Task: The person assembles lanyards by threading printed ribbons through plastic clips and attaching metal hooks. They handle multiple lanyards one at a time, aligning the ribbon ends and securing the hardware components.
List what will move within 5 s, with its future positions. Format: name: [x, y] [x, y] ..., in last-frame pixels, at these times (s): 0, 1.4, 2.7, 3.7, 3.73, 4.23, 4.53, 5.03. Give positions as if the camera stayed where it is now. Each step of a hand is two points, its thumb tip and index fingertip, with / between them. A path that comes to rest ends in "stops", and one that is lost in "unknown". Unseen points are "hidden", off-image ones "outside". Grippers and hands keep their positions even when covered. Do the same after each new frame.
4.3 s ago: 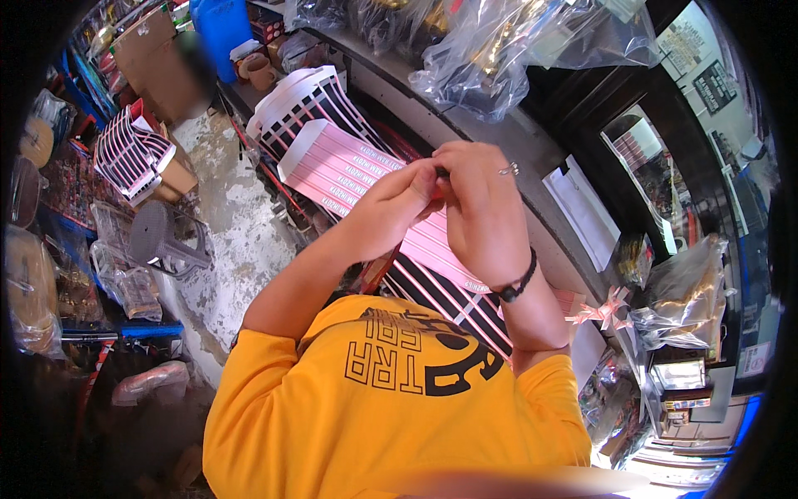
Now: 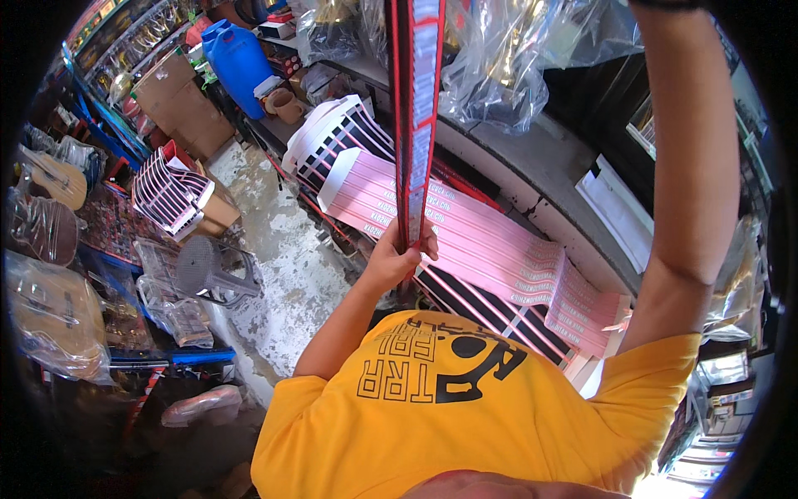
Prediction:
red printed lanyard ribbon: [416, 100] [487, 161] [567, 307] [560, 316] [560, 316] [541, 312] [550, 319] [580, 352]
left hand: [416, 250]/[429, 224] [469, 233]/[458, 237] [499, 336]/[473, 331] [492, 318]/[470, 328] [492, 317]/[469, 327] [492, 311]/[471, 322] [492, 321]/[467, 329] [474, 339]/[467, 339]

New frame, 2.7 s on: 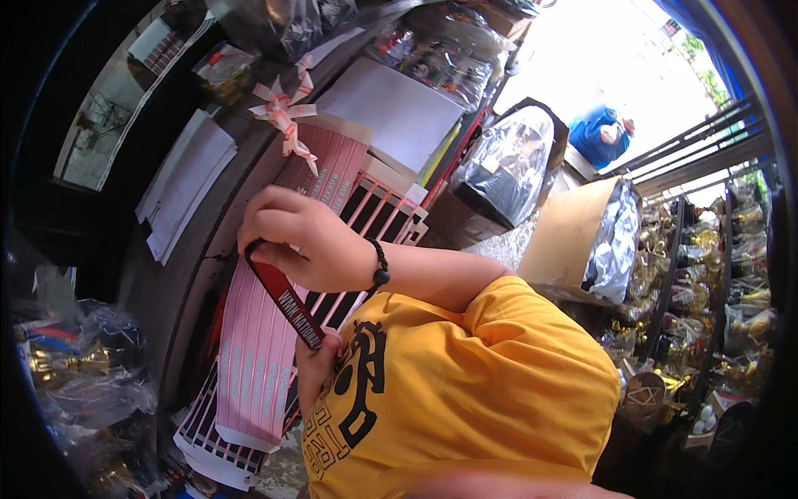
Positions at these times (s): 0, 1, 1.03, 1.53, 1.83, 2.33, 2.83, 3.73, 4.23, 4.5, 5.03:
red printed lanyard ribbon: [277, 284] [287, 297] [287, 299] [294, 304] [301, 288] [332, 250] [382, 251] [370, 257] [346, 292] [299, 325] [268, 347]
left hand: [331, 343]/[338, 348] [311, 360]/[335, 356] [310, 360]/[334, 356] [303, 367]/[326, 363] [315, 360]/[335, 364] [343, 358]/[347, 355] [354, 353]/[354, 347] [345, 355]/[338, 348] [333, 365]/[319, 347] [305, 405]/[288, 394] [298, 422]/[276, 421]
right hand: [258, 254]/[247, 248] [277, 274]/[266, 270] [275, 278]/[265, 275] [298, 325]/[281, 341] [293, 344]/[290, 357] [312, 314]/[316, 331] [391, 219]/[368, 244] [460, 95]/[422, 119] [432, 73]/[424, 76] [338, 66]/[351, 75] [260, 94]/[269, 100]

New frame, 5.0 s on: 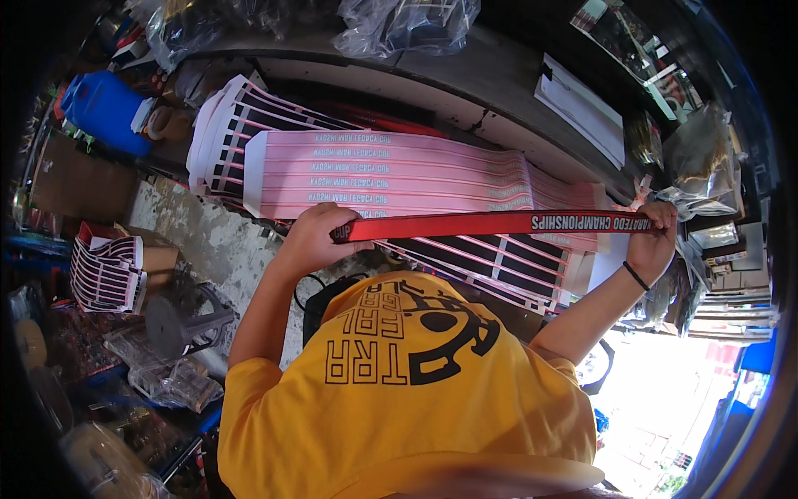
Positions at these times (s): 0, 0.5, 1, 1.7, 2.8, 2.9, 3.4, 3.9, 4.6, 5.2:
red printed lanyard ribbon: [505, 223] [504, 226] [499, 228] [495, 238] [493, 246] [495, 250] [505, 276] [526, 298] [569, 348] [561, 364]
left hand: [363, 251]/[354, 223] [372, 250]/[360, 219] [372, 252]/[373, 240] [387, 275]/[380, 263] [354, 255]/[352, 234] [351, 252]/[349, 239] [286, 231]/[283, 226] [289, 215]/[284, 212] [438, 232]/[438, 226] [512, 325]/[517, 317]
right hand: [676, 210]/[674, 217] [676, 217]/[674, 225] [669, 214]/[668, 221] [676, 210]/[675, 222] [695, 246]/[693, 253] [699, 256]/[694, 259] [691, 268]/[691, 281] [693, 312]/[693, 324] [653, 404]/[654, 400] [605, 382]/[606, 379]

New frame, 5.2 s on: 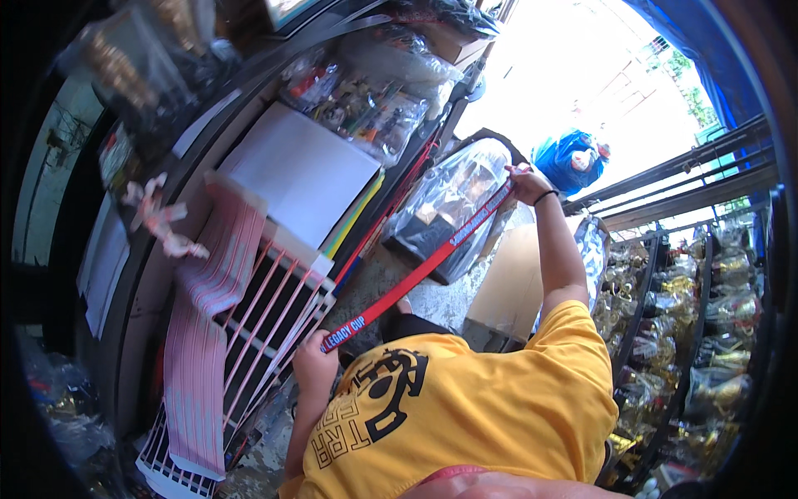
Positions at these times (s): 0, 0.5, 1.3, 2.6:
red printed lanyard ribbon: [431, 262] [451, 199] [441, 198] [464, 193]
left hand: [333, 345]/[326, 335] [382, 282]/[380, 281] [386, 276]/[385, 274] [416, 265]/[415, 256]
right hand: [509, 171]/[507, 166] [491, 139]/[497, 134] [488, 137]/[503, 147] [485, 205]/[486, 207]

